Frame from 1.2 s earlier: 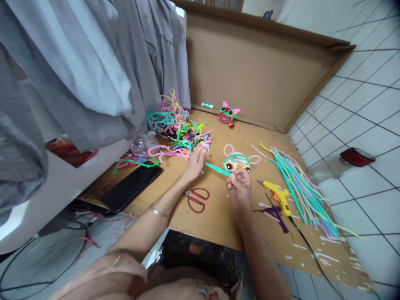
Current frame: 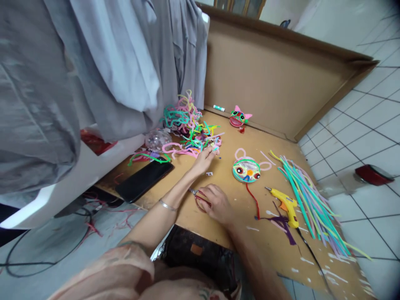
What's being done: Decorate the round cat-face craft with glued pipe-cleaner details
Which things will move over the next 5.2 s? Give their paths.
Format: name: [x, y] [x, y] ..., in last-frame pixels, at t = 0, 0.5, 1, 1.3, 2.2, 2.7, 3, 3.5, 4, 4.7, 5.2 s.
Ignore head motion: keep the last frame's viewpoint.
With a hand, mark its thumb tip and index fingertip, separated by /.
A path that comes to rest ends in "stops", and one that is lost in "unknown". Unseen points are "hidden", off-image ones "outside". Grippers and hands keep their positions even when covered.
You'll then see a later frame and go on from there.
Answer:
red-handled scissors: [201, 197] [229, 184] [232, 182] [233, 183] [235, 184] [236, 184] [236, 187] [237, 189] [237, 189] [223, 186] [221, 189]
teal pipe cleaner: [214, 151] [217, 152] [219, 156] [224, 161] [226, 164] [227, 164] [229, 169] [229, 172] [232, 177] [211, 161] [212, 161]
short teal pipe cleaner piece: hidden hidden hidden hidden hidden hidden hidden hidden hidden [221, 173] [243, 162]
left hand: [217, 150]/[217, 156] [220, 151]/[218, 158] [220, 159]/[216, 161] [224, 163]/[221, 166] [226, 166]/[225, 172] [226, 168]/[225, 174] [226, 172]/[224, 178] [225, 176]/[222, 182] [226, 180]/[221, 186] [216, 151]/[218, 154] [211, 144]/[213, 145]
right hand: [201, 201]/[196, 194] [228, 187]/[224, 177] [237, 185]/[222, 178] [237, 183]/[224, 178] [238, 182]/[226, 178] [239, 181]/[227, 179] [239, 181]/[227, 179] [232, 180]/[228, 188] [236, 180]/[229, 190] [219, 191]/[219, 186] [218, 189]/[215, 184]

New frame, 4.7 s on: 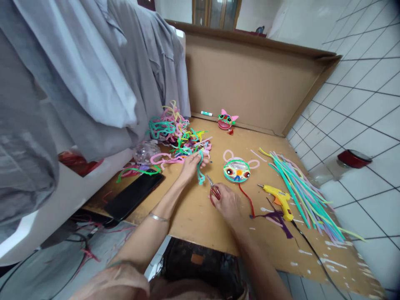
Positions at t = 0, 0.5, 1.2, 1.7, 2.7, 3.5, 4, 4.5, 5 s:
red-handled scissors: [214, 189] [211, 193] [213, 198] stops
teal pipe cleaner: [199, 167] [200, 166] [213, 179] [211, 175] [210, 178] [222, 172] [222, 173] [217, 171] [214, 170]
short teal pipe cleaner piece: [201, 178] [212, 169] stops
left hand: [203, 156]/[206, 158] [197, 150]/[199, 150] [215, 162]/[214, 164] [208, 157]/[206, 160] [204, 154]/[198, 164] [214, 171]/[215, 171] [216, 172]/[216, 172] [210, 166]/[209, 172] [208, 164]/[208, 169]
right hand: [212, 195]/[212, 190] [210, 194]/[206, 188] [215, 185]/[209, 193] [217, 184]/[214, 197] [221, 180]/[216, 184] [231, 177]/[226, 181] [229, 178]/[222, 181] [222, 179]/[216, 182] [219, 178]/[216, 182]

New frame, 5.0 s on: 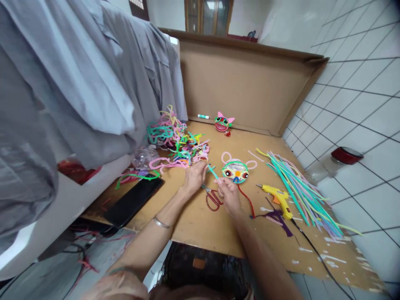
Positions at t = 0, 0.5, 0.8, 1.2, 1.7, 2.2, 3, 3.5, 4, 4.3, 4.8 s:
teal pipe cleaner: [213, 172] [218, 175] [222, 179] [223, 183] [221, 184] [230, 187] [224, 190] [226, 191] [225, 191] stops
left hand: [207, 167]/[206, 172] [212, 171]/[213, 172] [214, 179]/[216, 179] [215, 184]/[219, 184] [215, 179]/[213, 184] [220, 182]/[217, 185] [221, 195]/[219, 196] [224, 190]/[220, 192] [224, 193]/[222, 194] [223, 194]/[221, 194] [220, 197]/[219, 197]

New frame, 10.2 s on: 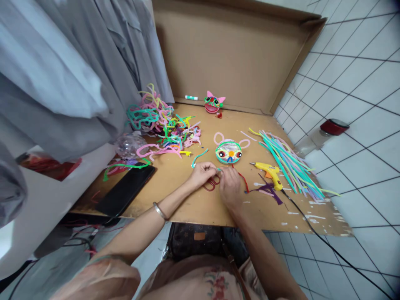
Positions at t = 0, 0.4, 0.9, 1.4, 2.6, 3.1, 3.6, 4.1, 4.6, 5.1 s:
teal pipe cleaner: [219, 169] [218, 166] [221, 173] [221, 170] [225, 170] [224, 169] [225, 171] [223, 171] [214, 159] [222, 161]
left hand: [217, 172]/[216, 174] [215, 166]/[214, 169] [217, 172]/[217, 174] [219, 169]/[217, 172] [225, 173]/[222, 173] [223, 169]/[221, 172] [225, 169]/[221, 175] [224, 175]/[221, 176] [210, 157]/[208, 161] [214, 157]/[214, 164]
right hand: [223, 173]/[217, 171] [222, 172]/[219, 170] [223, 174]/[218, 172] [220, 173]/[217, 171] [227, 172]/[221, 171] [223, 174]/[222, 174] [225, 172]/[223, 172] [225, 173]/[219, 171] [211, 160]/[210, 159] [216, 161]/[215, 161]

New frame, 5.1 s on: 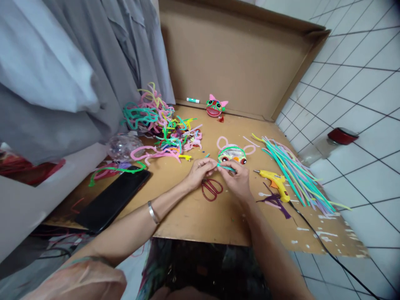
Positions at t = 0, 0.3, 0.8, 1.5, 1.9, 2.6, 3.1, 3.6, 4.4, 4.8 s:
left hand: [217, 164]/[217, 170] [220, 169]/[217, 172] [216, 167]/[213, 171] [222, 172]/[219, 177] [218, 165]/[216, 169] [218, 167]/[218, 173] [222, 167]/[220, 171] stops

